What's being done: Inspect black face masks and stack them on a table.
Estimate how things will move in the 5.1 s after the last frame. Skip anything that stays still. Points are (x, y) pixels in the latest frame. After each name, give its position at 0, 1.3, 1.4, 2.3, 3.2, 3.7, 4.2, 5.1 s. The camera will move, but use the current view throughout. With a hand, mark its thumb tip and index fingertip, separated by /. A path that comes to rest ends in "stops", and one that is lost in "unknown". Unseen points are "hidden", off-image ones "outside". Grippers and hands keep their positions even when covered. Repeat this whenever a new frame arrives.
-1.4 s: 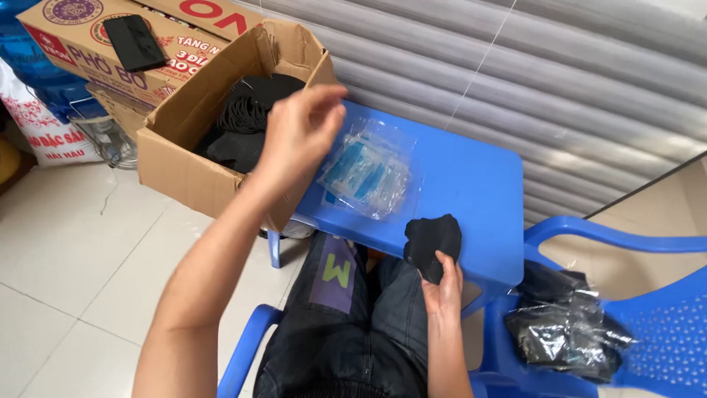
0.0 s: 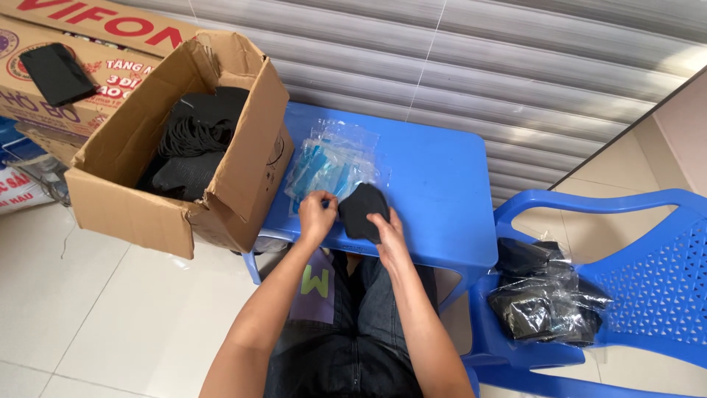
small stack of black face masks: (363, 211) (367, 243) (369, 242) (371, 254) (401, 220) (448, 224) (588, 282) (571, 287)
clear plastic bag: (328, 179) (351, 203) (357, 210) (360, 250) (411, 207) (458, 213) (607, 284) (577, 287)
left hand: (334, 200)/(334, 201) (365, 225)/(359, 221) (367, 237)/(361, 226) (340, 234)/(338, 209) (347, 249)/(342, 223) (351, 270)/(354, 250) (346, 265)/(350, 250) (181, 148)/(193, 128)
right hand: (365, 212)/(380, 203) (372, 244)/(385, 223) (378, 245)/(387, 223) (383, 251)/(390, 231) (398, 234)/(417, 223) (433, 236)/(450, 229) (582, 279)/(601, 289) (465, 223)/(472, 211)

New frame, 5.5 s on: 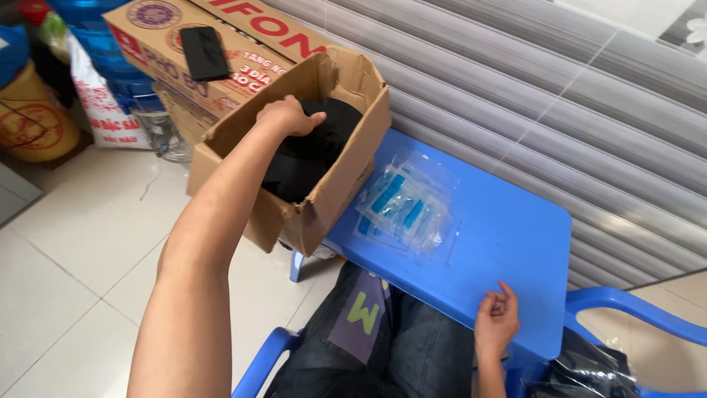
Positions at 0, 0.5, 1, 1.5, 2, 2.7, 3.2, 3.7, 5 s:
thick bundle of black face masks: (318, 127) (328, 65) (453, 274) (461, 279) (458, 281) (419, 280) (412, 274) (406, 275) (399, 268)
black face mask: hidden hidden hidden hidden hidden hidden hidden (421, 279) (462, 278)
left hand: (327, 114)/(287, 102) (329, 66)/(321, 51) (446, 275)/(443, 261) (456, 291)/(478, 261) (450, 298)/(473, 266) (427, 297)/(411, 286) (429, 292)/(407, 280) (421, 292)/(404, 279) (411, 288)/(399, 272)
right hand: (494, 298)/(501, 283) (492, 298)/(495, 285) (448, 299)/(503, 271) (465, 292)/(483, 279) (463, 293)/(480, 279) (444, 302)/(475, 285) (438, 305)/(457, 290) (440, 304)/(439, 296) (452, 302)/(461, 287)

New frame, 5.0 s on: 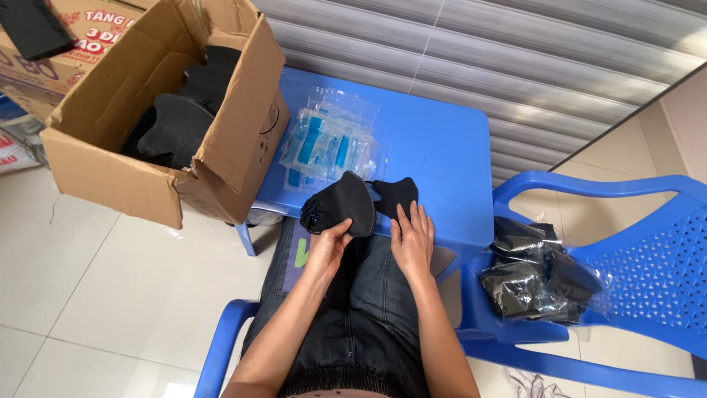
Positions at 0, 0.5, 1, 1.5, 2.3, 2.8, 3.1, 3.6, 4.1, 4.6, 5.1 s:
thick bundle of black face masks: (340, 207) (355, 211) (353, 212) (349, 216) (338, 208) (356, 213) (362, 215) (354, 215) (343, 206) (339, 207) (349, 211)
black face mask: hidden hidden hidden (359, 215) (396, 200) (406, 196) (406, 196) (406, 196) (406, 196) hidden hidden
black face mask: hidden hidden hidden hidden hidden hidden hidden (366, 215) (377, 212) (402, 203) (411, 200)
left hand: (352, 220)/(339, 210) (363, 233)/(349, 222) (364, 234)/(352, 221) (365, 233)/(354, 223) (350, 226)/(340, 218) (366, 232)/(359, 228) (374, 237)/(365, 232) (371, 236)/(364, 233) (361, 228)/(352, 215) (350, 223)/(337, 212) (359, 231)/(349, 218)
right hand: (393, 222)/(398, 206) (387, 226)/(392, 204) (382, 228)/(388, 209) (380, 227)/(383, 218) (410, 212)/(420, 202) (402, 217)/(400, 204) (393, 226)/(402, 201) (383, 230)/(386, 218) (389, 219)/(396, 213) (410, 213)/(421, 208) (406, 212)/(414, 203)

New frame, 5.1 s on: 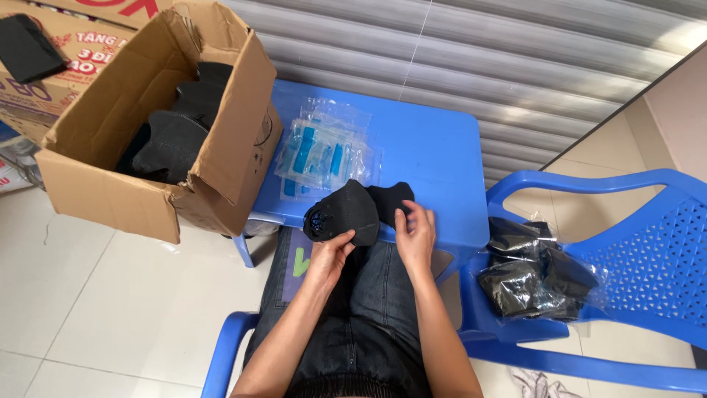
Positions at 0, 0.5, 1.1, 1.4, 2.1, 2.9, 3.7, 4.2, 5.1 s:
black face mask: hidden hidden (354, 217) (374, 212) (394, 203) (404, 203) (404, 203) hidden hidden
black face mask: hidden hidden hidden hidden hidden hidden (356, 217) (393, 195) (399, 201)
left hand: (353, 234)/(343, 222) (365, 238)/(354, 227) (363, 237)/(351, 225) (358, 233)/(347, 221) (346, 226)/(334, 216) (366, 241)/(353, 227) (361, 237)/(350, 224) (342, 227)/(334, 219) (359, 235)/(347, 222)
right hand: (398, 212)/(405, 203) (376, 233)/(390, 201) (373, 233)/(373, 223) (385, 224)/(392, 218) (405, 216)/(420, 204) (394, 227)/(394, 209) (374, 235)/(374, 230) (407, 207)/(410, 207) (405, 219)/(409, 208)

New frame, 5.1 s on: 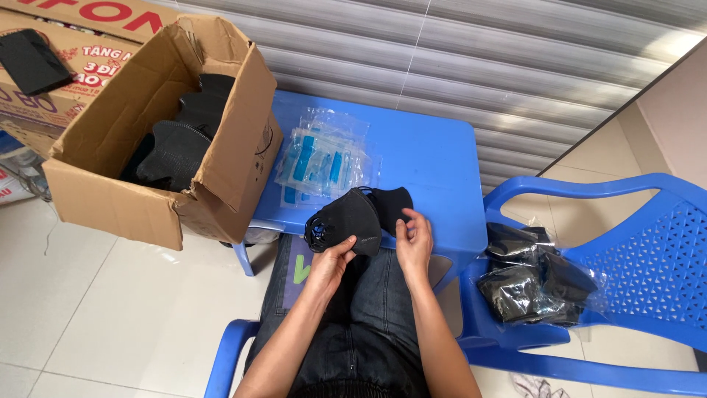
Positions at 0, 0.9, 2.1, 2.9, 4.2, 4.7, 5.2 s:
thick bundle of black face masks: (345, 223) (342, 223) (334, 219) (359, 228) (338, 231) (337, 231) (335, 238)
black face mask: hidden (352, 220) (389, 205) (406, 206) hidden hidden hidden
black face mask: hidden hidden hidden (369, 226) (391, 193) (390, 202) (389, 208)
left hand: (356, 240)/(343, 227) (357, 240)/(346, 228) (347, 231)/(334, 219) (374, 249)/(362, 235) (344, 247)/(341, 235) stops
right hand: (400, 223)/(405, 212) (379, 238)/(374, 227) (402, 219)/(413, 212) (379, 242)/(396, 217) (404, 213)/(409, 212) (403, 218)/(411, 210) (365, 236)/(367, 224)

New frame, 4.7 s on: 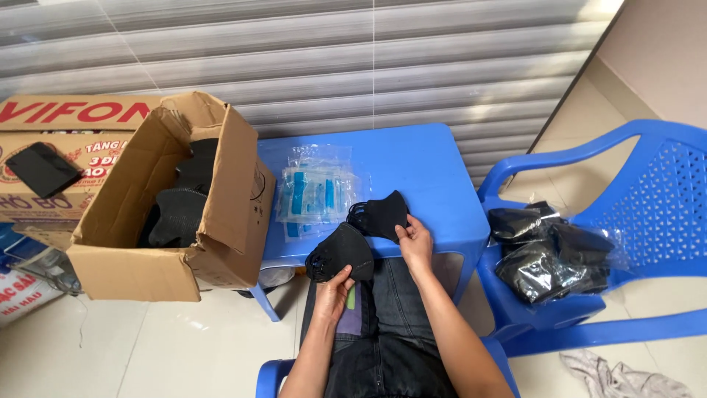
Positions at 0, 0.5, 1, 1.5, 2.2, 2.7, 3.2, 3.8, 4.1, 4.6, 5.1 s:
black face mask: hidden (344, 256) (340, 254) (339, 254) (341, 251) (381, 215) (379, 215) (379, 215) (379, 215) hidden hidden
black face mask: hidden hidden hidden hidden hidden hidden hidden (341, 252) (339, 249) (370, 211) (383, 214)
right hand: (399, 226)/(406, 217) (365, 250)/(364, 238) (359, 261)/(363, 239) (357, 264)/(361, 239) (363, 248)/(363, 242) (399, 220)/(405, 216) (392, 225)/(398, 213) (355, 252)/(354, 236) (352, 263)/(349, 257) (381, 225)/(386, 222) (395, 225)/(406, 213)

